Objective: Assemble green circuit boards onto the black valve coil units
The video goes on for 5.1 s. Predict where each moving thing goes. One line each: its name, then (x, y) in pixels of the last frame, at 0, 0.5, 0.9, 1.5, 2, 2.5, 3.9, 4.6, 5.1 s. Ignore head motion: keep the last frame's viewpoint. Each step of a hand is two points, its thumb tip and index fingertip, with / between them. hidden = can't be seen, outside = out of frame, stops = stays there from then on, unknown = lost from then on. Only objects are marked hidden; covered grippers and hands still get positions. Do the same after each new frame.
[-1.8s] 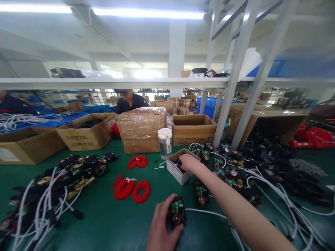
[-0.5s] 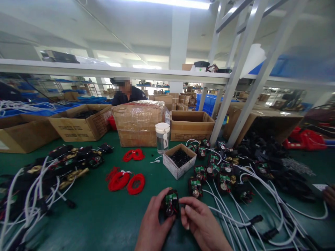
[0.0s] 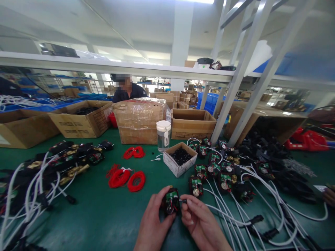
black valve unit with green circuit board and white cable: (171, 202) (171, 202) (171, 201) (171, 201) (171, 201) (171, 201) (171, 200) (169, 202) (193, 174)
right hand: (189, 202)/(183, 198) (183, 205)/(181, 201) (179, 211)/(177, 203) (177, 204)/(175, 208) (176, 203)/(176, 208) (176, 203)/(177, 207) (175, 202)/(176, 206) (184, 210)/(181, 197) (210, 207)/(211, 211)

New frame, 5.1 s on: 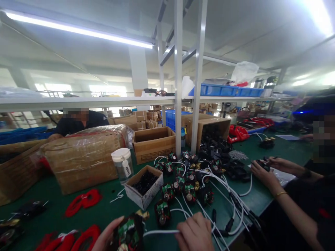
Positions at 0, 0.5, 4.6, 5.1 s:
black valve unit with green circuit board and white cable: (156, 201) (171, 167) hidden hidden
right hand: (179, 231)/(180, 235) (194, 187)/(188, 185) unknown

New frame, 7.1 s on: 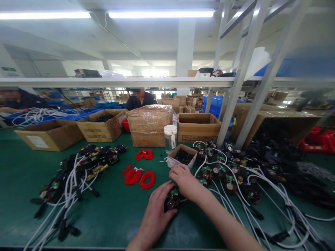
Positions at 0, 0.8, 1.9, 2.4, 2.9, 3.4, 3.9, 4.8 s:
thin red wire: hidden hidden (141, 185) (151, 200) (152, 206) (152, 208) (159, 214) (169, 210)
left hand: (169, 209)/(174, 186) (150, 190)/(148, 182) (138, 169)/(137, 171) (145, 174)/(143, 178) (137, 191)/(133, 195) (158, 197)/(154, 201) (163, 193)/(160, 201) (172, 203)/(170, 206)
right hand: (176, 181)/(170, 180) (192, 194)/(185, 190) (192, 197)/(183, 193) (179, 191)/(171, 190) (178, 201)/(170, 200) (163, 223)/(152, 201) (165, 211)/(161, 208) (174, 199)/(168, 200)

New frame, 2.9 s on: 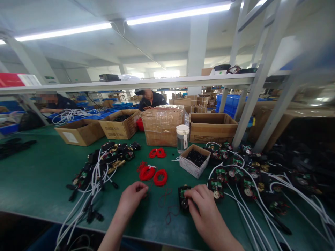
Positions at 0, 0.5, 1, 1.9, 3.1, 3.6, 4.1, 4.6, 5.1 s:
thin red wire: (165, 202) (167, 204) (174, 210) (183, 208) (190, 203) (189, 203) (192, 201) (191, 205) (186, 208)
left hand: (151, 186)/(148, 190) (173, 193)/(169, 197) (177, 190)/(174, 198) (186, 201)/(184, 204) (190, 197)/(188, 199) (187, 193)/(185, 196) (187, 191)/(185, 193) (186, 181)/(192, 196) (182, 175)/(189, 188)
right hand: (192, 200)/(184, 199) (178, 220)/(167, 197) (180, 209)/(176, 205) (188, 198)/(182, 198) (194, 194)/(193, 195) (197, 189)/(194, 192) (195, 194)/(195, 193) (190, 192)/(189, 195) (191, 199)/(189, 197)

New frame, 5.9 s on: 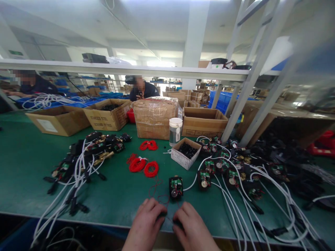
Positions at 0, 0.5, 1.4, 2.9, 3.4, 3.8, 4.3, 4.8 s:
thin red wire: (161, 197) (158, 190) (177, 188) (176, 189) (174, 193) (175, 190) (175, 186) hidden
left hand: (159, 218)/(166, 217) (165, 210)/(169, 215) (174, 186)/(174, 190) (168, 183)/(170, 190) (166, 189)/(167, 198) (168, 187)/(170, 194) (168, 183)/(170, 189) (168, 178)/(169, 184)
right hand: (179, 229)/(174, 225) (180, 217)/(176, 219) (181, 191)/(179, 191) (182, 189)/(179, 191) (179, 193)/(176, 196) (182, 190)/(179, 193) (182, 185)/(179, 187) (182, 184)/(179, 186)

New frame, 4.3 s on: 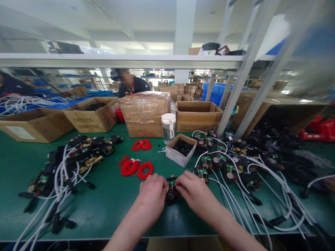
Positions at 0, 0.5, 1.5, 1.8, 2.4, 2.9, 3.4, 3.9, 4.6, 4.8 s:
left hand: (163, 185)/(166, 191) (163, 180)/(165, 187) (164, 177)/(166, 181) (165, 178)/(167, 181) (165, 181)/(167, 184) (163, 180)/(167, 182) (163, 192)/(166, 179) (163, 183)/(166, 177) (163, 179)/(168, 180) (164, 183)/(167, 180)
right hand: (179, 186)/(176, 189) (178, 185)/(175, 188) (177, 181)/(174, 185) (177, 179)/(176, 184) (178, 180)/(174, 180) stops

